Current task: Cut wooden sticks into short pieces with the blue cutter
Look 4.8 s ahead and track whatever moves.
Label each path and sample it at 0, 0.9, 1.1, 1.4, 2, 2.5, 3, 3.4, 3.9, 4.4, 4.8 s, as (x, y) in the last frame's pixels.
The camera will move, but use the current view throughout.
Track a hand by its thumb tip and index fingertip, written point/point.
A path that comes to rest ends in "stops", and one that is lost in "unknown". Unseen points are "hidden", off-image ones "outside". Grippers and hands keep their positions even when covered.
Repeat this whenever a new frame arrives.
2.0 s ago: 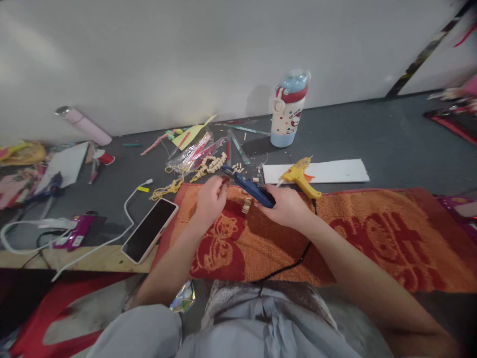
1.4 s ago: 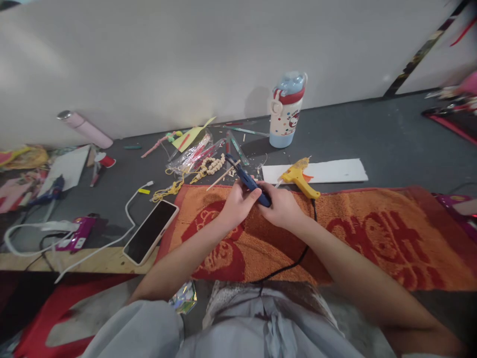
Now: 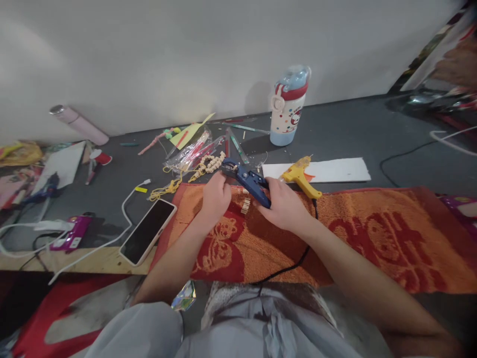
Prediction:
left hand: (225, 183)/(232, 182) (227, 177)/(230, 182) (229, 176)/(229, 182) (230, 177)/(231, 186) (232, 176)/(231, 188) (232, 179)/(233, 187) (230, 178)/(231, 189) (235, 176)/(231, 188) stops
right hand: (259, 201)/(261, 184) (258, 211)/(253, 194) (258, 208)/(256, 188) (260, 206)/(260, 182) (262, 205)/(262, 185) (262, 202)/(263, 188) (262, 201)/(264, 196) (260, 202)/(262, 188) (259, 206)/(260, 193) (260, 206)/(263, 198) (261, 205)/(263, 198)

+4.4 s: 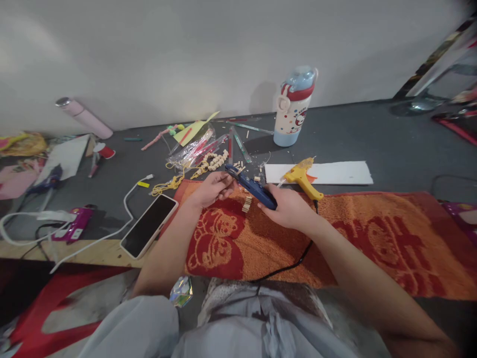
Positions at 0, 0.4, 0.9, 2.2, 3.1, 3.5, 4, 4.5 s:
left hand: (236, 178)/(232, 188) (238, 177)/(232, 188) (237, 177)/(235, 189) (233, 182)/(229, 189) (240, 179)/(235, 189) (240, 179)/(236, 189) (233, 189)/(227, 193) (236, 182)/(231, 191)

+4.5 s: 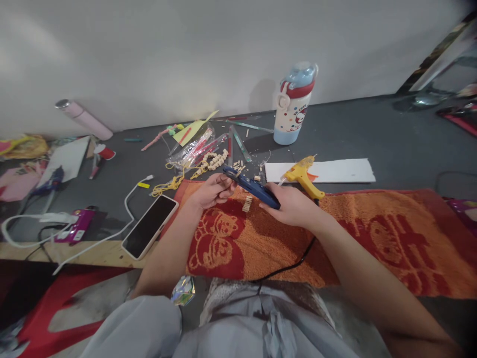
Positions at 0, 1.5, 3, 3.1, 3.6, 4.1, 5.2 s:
blue cutter: (253, 188) (255, 187) (257, 180) (255, 181) (258, 178) stops
short wooden stick: (238, 175) (238, 176) (230, 180) (230, 181) (242, 188) hidden hidden
left hand: (235, 182)/(231, 191) (238, 180)/(234, 189) (235, 179)/(236, 180) (232, 181)/(234, 183) (240, 190)/(240, 193) (249, 197)/(250, 199) (247, 197)/(249, 198)
right hand: (261, 204)/(265, 195) (264, 204)/(267, 197) (260, 202)/(267, 188) (261, 202)/(267, 188) (265, 197)/(275, 185) stops

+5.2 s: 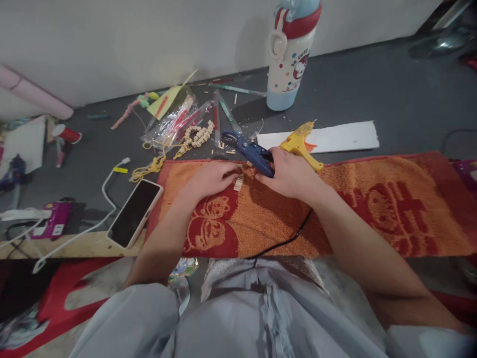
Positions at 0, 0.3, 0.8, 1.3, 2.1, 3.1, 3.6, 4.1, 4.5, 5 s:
short wooden stick: hidden hidden hidden hidden hidden (220, 142) (226, 161) (232, 179) (232, 181) hidden
left hand: (236, 176)/(239, 177) (236, 172)/(238, 174) (233, 171)/(238, 171) (235, 173)/(239, 176) (233, 175)/(237, 179) (221, 156)/(225, 139) (222, 165)/(232, 161) (228, 181)/(232, 181) (231, 183)/(235, 184) (232, 180)/(234, 180)

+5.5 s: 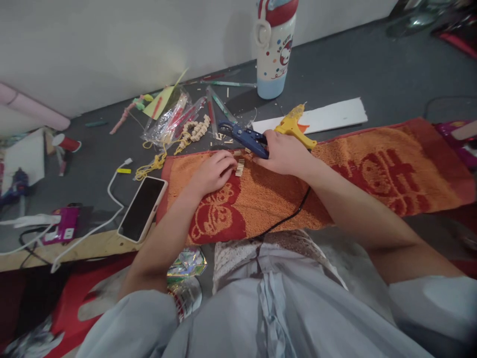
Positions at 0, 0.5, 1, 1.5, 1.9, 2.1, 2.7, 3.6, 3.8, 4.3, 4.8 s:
blue cutter: (244, 137) (244, 141) (244, 141) (245, 142) (244, 142) (244, 142) (244, 137) (237, 153) (235, 155) stops
short wooden stick: hidden hidden hidden hidden hidden hidden (219, 149) (200, 146) (204, 142) stops
left hand: (231, 169)/(237, 169) (232, 169)/(237, 170) (233, 169)/(237, 170) (234, 169)/(236, 171) (234, 170)/(235, 171) (234, 169)/(236, 170) (220, 151)/(217, 153) (204, 147)/(192, 145) (208, 148)/(194, 146) (209, 150)/(195, 150) (210, 151)/(196, 150)
right hand: (251, 158)/(264, 143) (252, 159)/(263, 143) (252, 158)/(263, 144) (252, 159)/(263, 144) (252, 159)/(263, 144) (253, 159)/(263, 144) (251, 160)/(260, 142) (244, 175)/(247, 155) stops

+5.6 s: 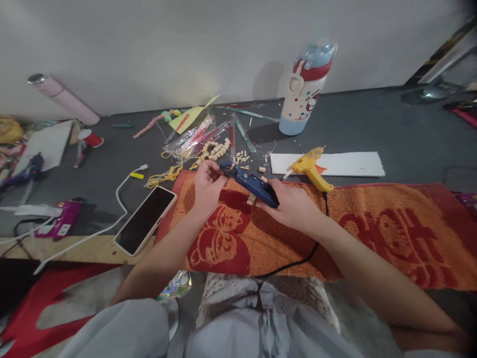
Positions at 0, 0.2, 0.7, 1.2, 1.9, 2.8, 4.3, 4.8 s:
blue cutter: (252, 185) (251, 184) (251, 181) (251, 184) (251, 185) (259, 164) (257, 176) (257, 177)
short wooden stick: (228, 169) (228, 168) (230, 166) (231, 168) (233, 171) (251, 146) (244, 157) (246, 157)
left hand: (231, 174)/(216, 171) (232, 174)/(217, 170) (228, 174)/(228, 180) (225, 177)/(230, 182) (226, 179)/(230, 185) (284, 187)/(271, 172) (241, 167)/(239, 165) (242, 165)/(239, 168)
right hand: (258, 202)/(264, 184) (258, 202)/(264, 184) (258, 201)/(266, 188) (256, 204)/(261, 186) (257, 205)/(263, 192) (268, 196)/(262, 180) (267, 200)/(265, 178) (270, 201)/(264, 178)

